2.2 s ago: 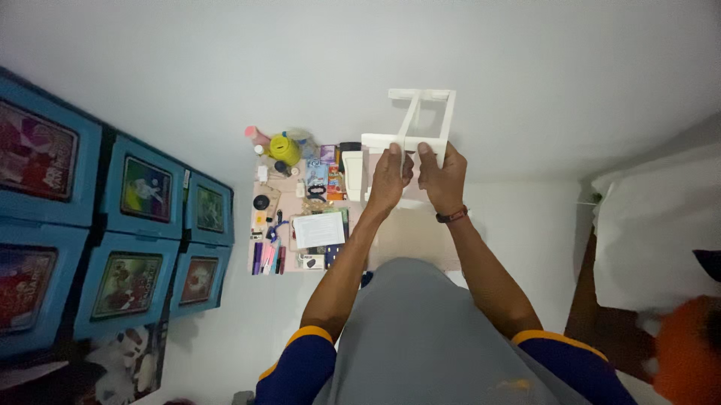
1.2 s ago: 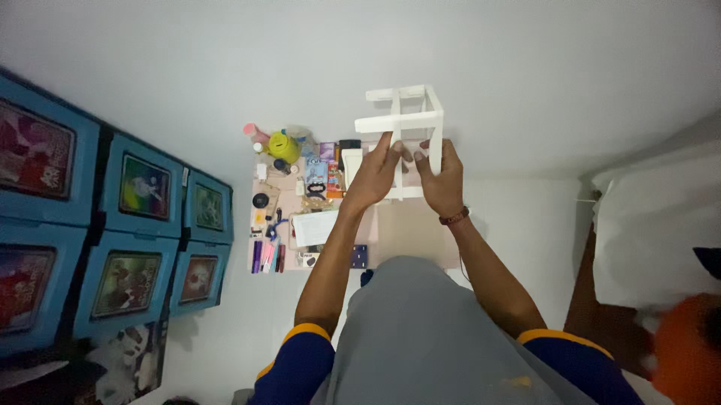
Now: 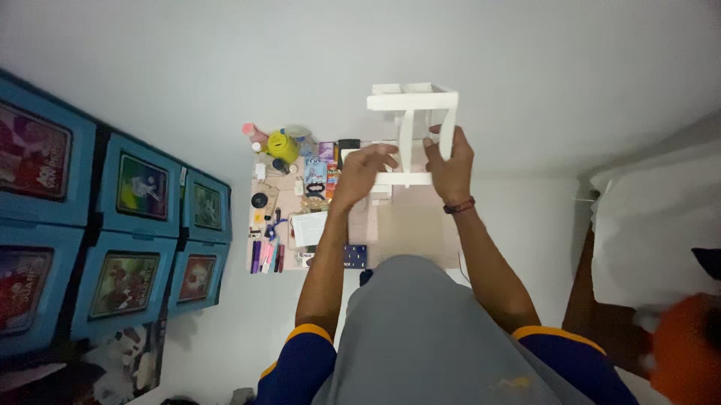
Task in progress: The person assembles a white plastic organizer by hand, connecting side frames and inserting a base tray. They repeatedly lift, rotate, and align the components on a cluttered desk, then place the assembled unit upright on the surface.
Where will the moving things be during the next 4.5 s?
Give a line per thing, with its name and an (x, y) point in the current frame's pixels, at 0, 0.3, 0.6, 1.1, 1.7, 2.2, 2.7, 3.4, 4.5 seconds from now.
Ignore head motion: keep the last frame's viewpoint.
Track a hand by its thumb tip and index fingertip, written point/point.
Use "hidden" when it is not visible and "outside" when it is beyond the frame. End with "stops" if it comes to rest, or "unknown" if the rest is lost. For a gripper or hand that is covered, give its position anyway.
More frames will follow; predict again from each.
white two-tier plastic organizer frame: (419, 133) (429, 133) (424, 135) (423, 133) (436, 136) (412, 130) stops
left hand: (387, 148)/(396, 149) (350, 133)/(355, 133) (341, 138)/(348, 135) (367, 152)/(374, 144) (369, 144)/(380, 139) (364, 141)/(371, 136) (386, 145)/(382, 127) (404, 155)/(381, 127) (409, 160)/(380, 135)
right hand: (426, 141)/(432, 133) (453, 136)/(453, 127) (466, 140)/(461, 129) (484, 140)/(466, 125) (486, 138)/(457, 135) (504, 119)/(493, 113) (428, 146)/(422, 134) (420, 155)/(416, 147) (416, 157)/(409, 154)

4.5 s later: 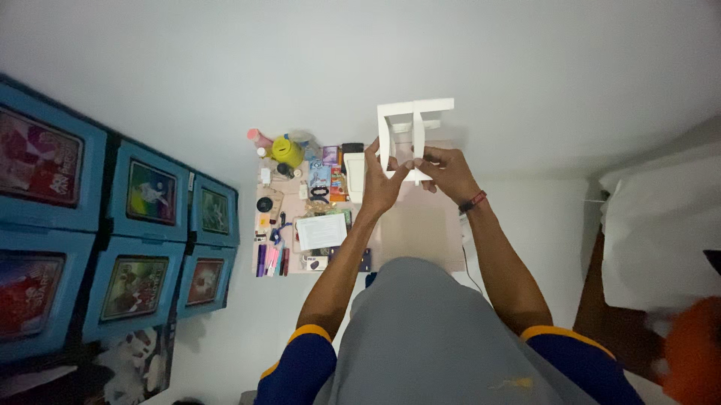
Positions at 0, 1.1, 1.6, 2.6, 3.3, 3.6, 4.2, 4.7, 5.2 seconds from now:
white two-tier plastic organizer frame: (411, 139) (421, 171) (419, 176) (416, 172) (412, 176) (399, 171) (409, 171) (415, 167) (417, 162)
left hand: (410, 163)/(381, 140) (399, 143)/(395, 128) (400, 142)/(400, 144) (393, 147)/(388, 131) (395, 161)/(380, 136) (376, 163)/(363, 136) (354, 157)/(363, 161) (367, 163)/(368, 155) (374, 168)/(374, 162)
right hand: (416, 160)/(410, 158) (427, 144)/(422, 132) (425, 152)/(417, 138) (421, 162)/(417, 143) (415, 165)/(418, 145) (439, 156)/(435, 139) (459, 159)/(443, 157) (462, 156)/(453, 151) (463, 152)/(454, 154)

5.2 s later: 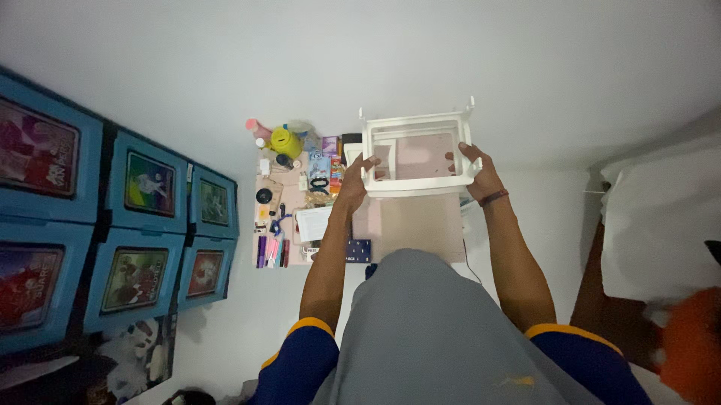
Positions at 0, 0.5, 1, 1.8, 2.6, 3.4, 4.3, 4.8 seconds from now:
white two-tier plastic organizer frame: (417, 154) (415, 154) (412, 151) (430, 147) (454, 147) (467, 146) (454, 141) (455, 132)
white single-tier plastic organizer frame: (384, 168) (384, 168) (384, 168) (384, 168) (384, 168) (377, 159) (373, 149) (372, 130)
left hand: (373, 160)/(373, 154) (368, 162)/(369, 158) (361, 162)/(372, 159) (363, 166)/(370, 163) (372, 179)/(371, 172) (385, 180)/(380, 165) (371, 174)/(370, 165) (379, 180)/(376, 164)
right hand: (463, 144)/(454, 146) (461, 146)/(457, 140) (471, 143)/(455, 135) (488, 145)/(473, 138) (499, 147)/(494, 134) (484, 150)/(496, 133) (460, 153)/(476, 119) (442, 169)/(464, 137)

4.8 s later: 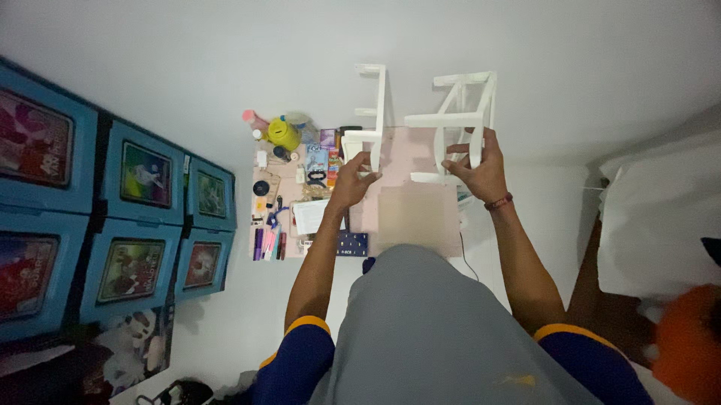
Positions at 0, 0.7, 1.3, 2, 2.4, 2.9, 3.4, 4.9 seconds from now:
white two-tier plastic organizer frame: (460, 126) (461, 131) (459, 124) (456, 128) (451, 127) (451, 130) (451, 131) (450, 137)
white single-tier plastic organizer frame: (375, 124) (378, 137) (370, 140) (391, 132) (396, 134) (399, 133) (399, 134) (399, 139)
left hand: (382, 174)/(378, 158) (370, 175)/(369, 162) (385, 181)/(374, 149) (396, 166)/(396, 143) (400, 166)/(401, 143) (403, 167)/(406, 146) (404, 166)/(402, 139) (405, 168)/(392, 126)
right hand: (446, 164)/(469, 131) (461, 157)/(481, 120) (454, 166)/(480, 126) (453, 162)/(477, 121) (448, 161)/(472, 123) stops

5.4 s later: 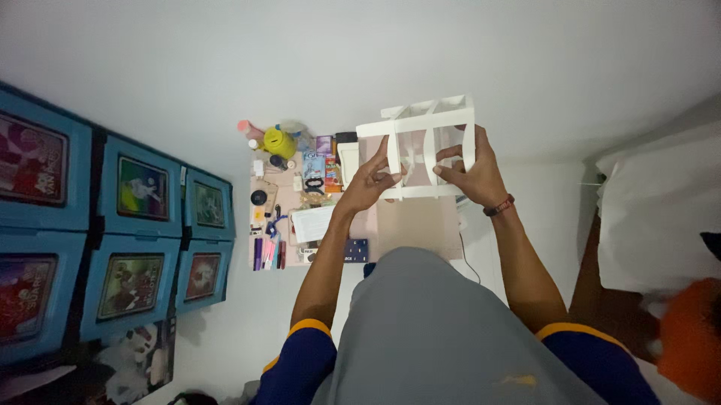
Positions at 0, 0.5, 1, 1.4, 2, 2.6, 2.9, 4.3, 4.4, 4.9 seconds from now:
white two-tier plastic organizer frame: (439, 147) (439, 148) (437, 148) (440, 149) (445, 147) (443, 145) (425, 153) (388, 159) stops
white single-tier plastic organizer frame: (392, 150) (392, 150) (392, 150) (393, 149) (398, 144) (403, 139) (420, 140) (425, 155) (427, 157) (432, 161)
left hand: (401, 177)/(387, 133) (400, 176)/(386, 133) (402, 175)/(387, 132) (403, 175)/(388, 131) (412, 169)/(400, 125) (343, 141)/(350, 142) (355, 160)/(360, 150) (393, 169)/(354, 142) (397, 170)/(357, 141) (402, 172)/(357, 136)
right hand: (438, 168)/(461, 127) (437, 168)/(459, 125) (436, 168)/(459, 128) (439, 170)/(463, 128) (425, 163)/(484, 117) (463, 155)/(486, 124) (475, 155)/(471, 132) (462, 139)/(463, 132) (443, 151)/(442, 141) (429, 155)/(430, 144)

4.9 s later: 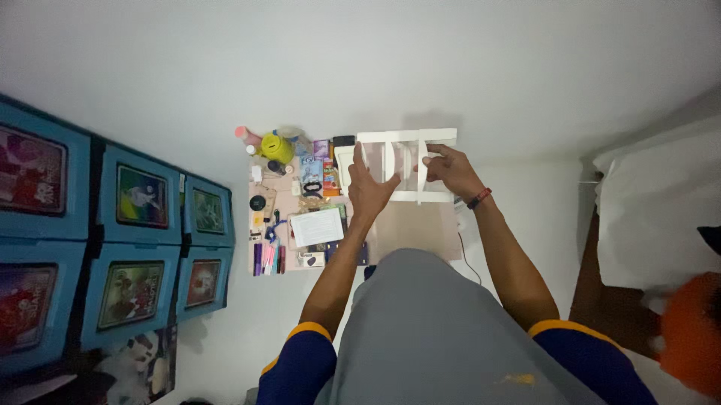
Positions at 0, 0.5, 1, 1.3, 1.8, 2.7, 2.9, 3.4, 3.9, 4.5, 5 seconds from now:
white two-tier plastic organizer frame: (390, 165) (391, 163) (390, 160) (400, 157) (396, 156) (401, 170) (400, 171) (406, 178) (404, 179) (400, 175) (388, 170)
white single-tier plastic organizer frame: (429, 164) (430, 161) (428, 157) (437, 155) (434, 154) (438, 169) (438, 171) (442, 174) (441, 174) (435, 169) (425, 158)
left hand: (399, 176)/(355, 141) (402, 177)/(353, 146) (402, 173)/(352, 145) (402, 171)/(370, 134) (401, 170)/(363, 136) (412, 175)/(367, 147) (403, 166)/(362, 141) (379, 146)/(381, 161) (380, 146)/(382, 161) (369, 146)/(372, 158) (350, 138)/(358, 147)
right hand: (426, 159)/(427, 148) (424, 158)/(424, 138) (431, 163)/(425, 149) (435, 164)/(427, 152) (429, 162)/(423, 153) (437, 149)/(426, 150) (435, 152)/(424, 154) (445, 139)/(432, 167) (440, 139)/(431, 169) (433, 136)/(420, 163) (432, 163)/(423, 162)

